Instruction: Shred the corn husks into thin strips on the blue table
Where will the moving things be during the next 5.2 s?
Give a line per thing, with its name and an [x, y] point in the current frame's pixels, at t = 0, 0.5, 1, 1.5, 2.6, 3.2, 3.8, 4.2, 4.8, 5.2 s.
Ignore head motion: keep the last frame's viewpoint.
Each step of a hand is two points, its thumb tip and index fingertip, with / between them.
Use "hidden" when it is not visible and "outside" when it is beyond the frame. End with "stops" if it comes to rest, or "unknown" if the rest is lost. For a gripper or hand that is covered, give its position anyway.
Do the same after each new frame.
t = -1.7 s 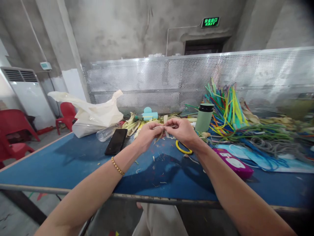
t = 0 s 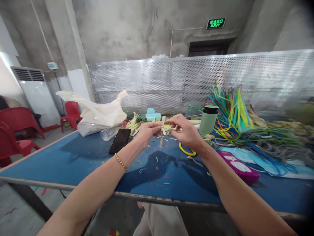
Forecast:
left hand: [163, 127]/[163, 127] [171, 131]/[171, 128] [171, 132]/[170, 128] [165, 127]/[165, 127] [166, 126]/[165, 127] [167, 129]/[169, 131] [170, 130]/[170, 129] [169, 129]/[168, 132] [171, 129]/[167, 136] [170, 134]/[168, 136]
right hand: [171, 128]/[165, 124] [167, 125]/[169, 129] [166, 125]/[170, 126] [173, 119]/[174, 124] [162, 134]/[167, 140] [167, 127]/[166, 128] [167, 126]/[167, 128] [167, 128]/[168, 130] [167, 126]/[170, 132] [168, 127]/[171, 133]

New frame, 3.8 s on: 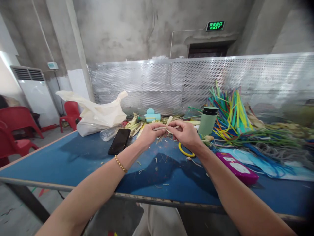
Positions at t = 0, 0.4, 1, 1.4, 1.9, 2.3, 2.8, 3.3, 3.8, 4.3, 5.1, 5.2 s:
left hand: [170, 130]/[170, 130] [170, 130]/[168, 133] [171, 130]/[167, 137] [170, 135]/[168, 137] [170, 137]/[168, 136] [168, 132]/[167, 132] [166, 133]/[166, 136] [168, 134]/[166, 137] [166, 134]/[164, 134] [168, 130]/[165, 132] [169, 134]/[165, 134] [169, 134]/[165, 134]
right hand: [168, 127]/[167, 128] [167, 129]/[169, 131] [167, 127]/[170, 132] [168, 128]/[171, 134] [168, 129]/[170, 134] [167, 127]/[169, 135] stops

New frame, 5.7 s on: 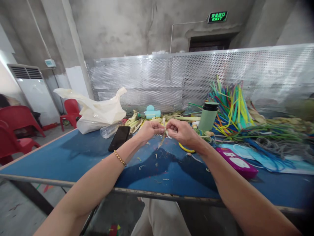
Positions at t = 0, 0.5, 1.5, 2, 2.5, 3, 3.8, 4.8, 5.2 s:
small knotted corn husk figure: [165, 130] [165, 128] [166, 127] [167, 127] [165, 127] [166, 127] [168, 126] [167, 126] [164, 122]
left hand: [168, 131]/[164, 132] [160, 130]/[163, 132] [164, 131]/[163, 135] [166, 129]/[163, 133] [164, 128]/[168, 130] [164, 127]/[169, 128] [169, 127]/[170, 130] [170, 126]/[170, 130] [166, 121]/[167, 123]
right hand: [169, 131]/[167, 132] [169, 129]/[167, 130] [169, 130]/[170, 131] [169, 129]/[171, 130] [168, 127]/[167, 126] [168, 129]/[168, 129] [167, 121]/[170, 125] [175, 116]/[174, 122] [164, 126]/[166, 133]

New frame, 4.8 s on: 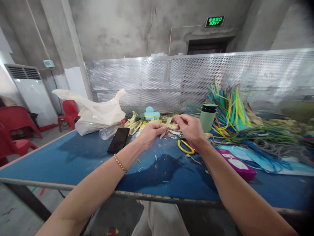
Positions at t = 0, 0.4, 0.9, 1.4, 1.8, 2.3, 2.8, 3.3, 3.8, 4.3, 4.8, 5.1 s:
small knotted corn husk figure: [166, 128] [163, 124] [164, 125] [165, 125] [165, 125] [164, 126] [163, 124] [167, 130] [162, 125] [157, 123] [162, 126] [153, 119]
left hand: [170, 128]/[170, 131] [166, 123]/[167, 124] [168, 126]/[166, 128] [168, 126]/[167, 128] [170, 128]/[168, 129] [168, 128]/[168, 129] [166, 124]/[167, 125] [169, 130]/[168, 133] [163, 123]/[163, 125] [157, 120]/[156, 121] [162, 125]/[161, 126] [154, 118]/[153, 119]
right hand: [175, 117]/[174, 124] [164, 128]/[166, 135] [167, 129]/[169, 134] [167, 131]/[170, 135] [168, 131]/[170, 135] [167, 131]/[170, 136] [168, 121]/[174, 130] [169, 125]/[170, 129] [169, 121]/[171, 130] [164, 142]/[163, 144] [161, 137]/[163, 143] [160, 136]/[162, 140]

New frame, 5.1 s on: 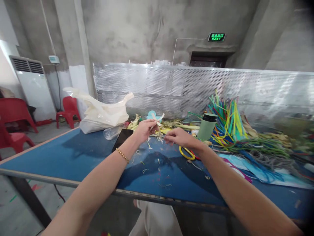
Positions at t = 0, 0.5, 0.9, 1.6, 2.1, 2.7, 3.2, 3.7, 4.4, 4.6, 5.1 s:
small knotted corn husk figure: [158, 124] [167, 130] [166, 131] [168, 135] [168, 137] [169, 135] [168, 135] [159, 134] [163, 151] [161, 152] [161, 154]
left hand: [159, 123]/[158, 123] [167, 131]/[166, 131] [168, 132]/[166, 132] [169, 135]/[170, 136] [171, 136]/[171, 137] [168, 136]/[168, 138] [168, 138]/[167, 141] [159, 131]/[157, 130] [164, 149]/[162, 149] [161, 152]/[160, 150] [164, 147]/[159, 145]
right hand: [164, 140]/[165, 144] [166, 137]/[163, 138] [168, 134]/[170, 131] [169, 132]/[168, 133] [170, 129]/[172, 131] [171, 130]/[172, 133] [169, 131]/[171, 131] [163, 135]/[164, 142] [161, 151]/[166, 155] [160, 156]/[164, 159] [175, 131]/[175, 131]

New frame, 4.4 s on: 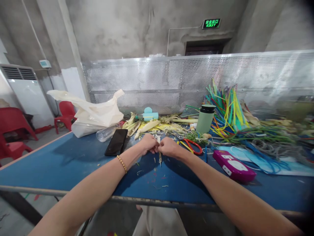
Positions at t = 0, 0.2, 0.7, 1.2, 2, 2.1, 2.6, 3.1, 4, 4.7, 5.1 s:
wide pale corn husk piece: hidden hidden hidden [169, 121] [157, 124] [159, 126] [159, 128] [160, 125] [161, 120] [163, 117] [164, 121]
left hand: [161, 146]/[159, 146] [158, 149]/[157, 148] [160, 145]/[155, 142] [159, 143]/[156, 141] [158, 122]/[156, 128] [160, 124]/[159, 131] [162, 125]/[162, 128] [158, 125]/[159, 126] [155, 125]/[157, 126] [160, 123]/[160, 122] [157, 133]/[161, 135]
right hand: [158, 149]/[163, 152] [157, 154]/[161, 157] [172, 127]/[172, 127] [171, 124]/[172, 126] [157, 123]/[160, 125] [156, 123]/[160, 123] [159, 120]/[163, 123] [159, 124]/[164, 126] [160, 117]/[162, 120] [166, 113]/[168, 117] [166, 115]/[168, 119]

